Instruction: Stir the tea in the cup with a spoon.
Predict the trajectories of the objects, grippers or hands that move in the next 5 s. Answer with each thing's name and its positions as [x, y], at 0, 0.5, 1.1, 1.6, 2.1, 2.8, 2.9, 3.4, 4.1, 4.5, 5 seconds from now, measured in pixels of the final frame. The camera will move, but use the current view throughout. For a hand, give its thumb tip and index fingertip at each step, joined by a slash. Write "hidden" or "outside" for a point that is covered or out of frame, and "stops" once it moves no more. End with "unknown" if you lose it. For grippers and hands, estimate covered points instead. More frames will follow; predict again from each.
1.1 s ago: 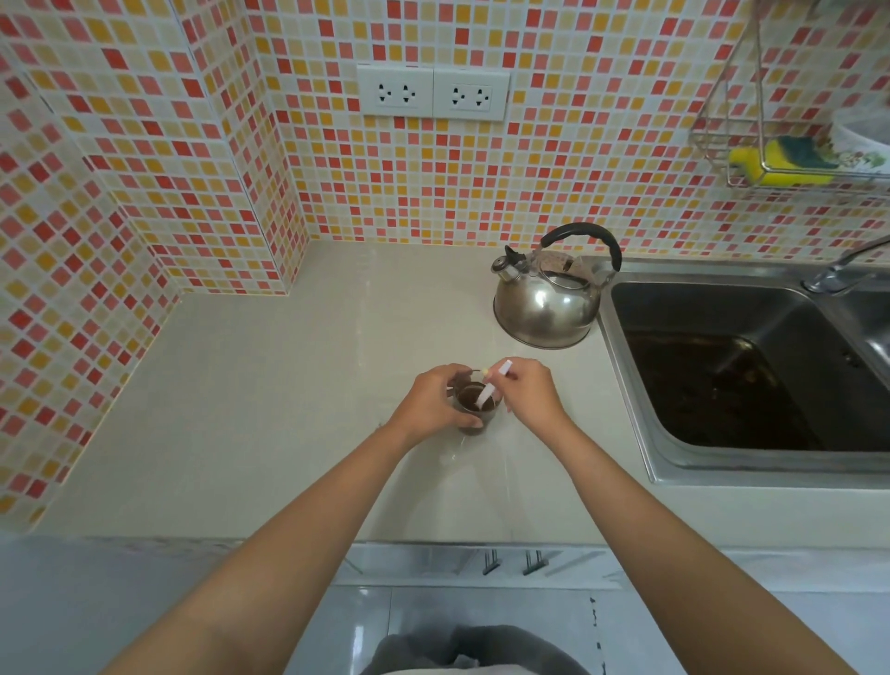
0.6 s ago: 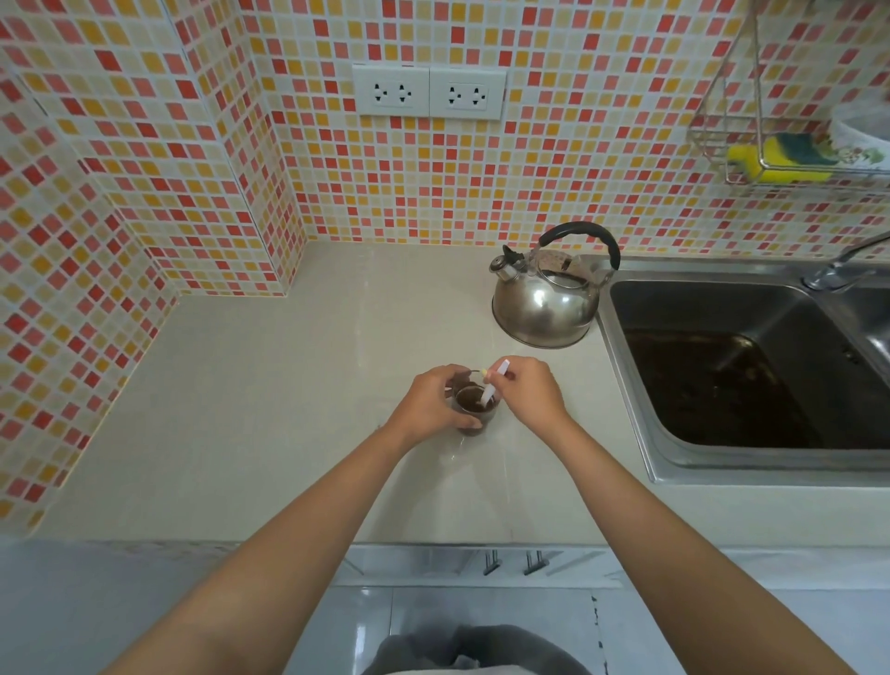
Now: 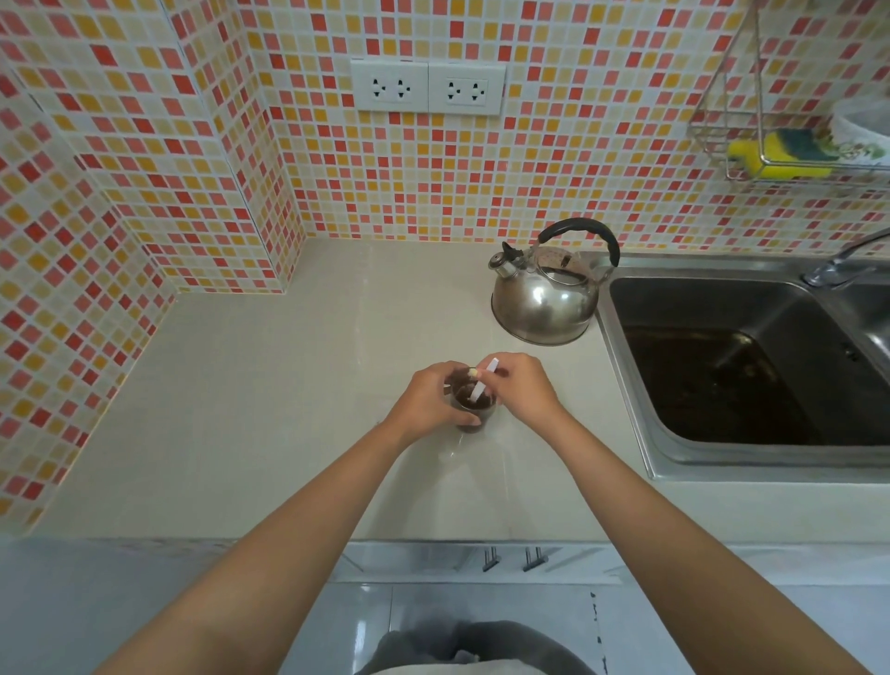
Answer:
right hand: [479, 371]/[475, 382] [484, 371]/[482, 384] [488, 367]/[485, 380] [491, 368]/[489, 383] [484, 369]/[483, 383] [484, 371]/[484, 387] [476, 372]/[476, 385] [482, 372]/[482, 386] [478, 370]/[479, 385] [491, 364]/[491, 379] [497, 364]/[493, 383]

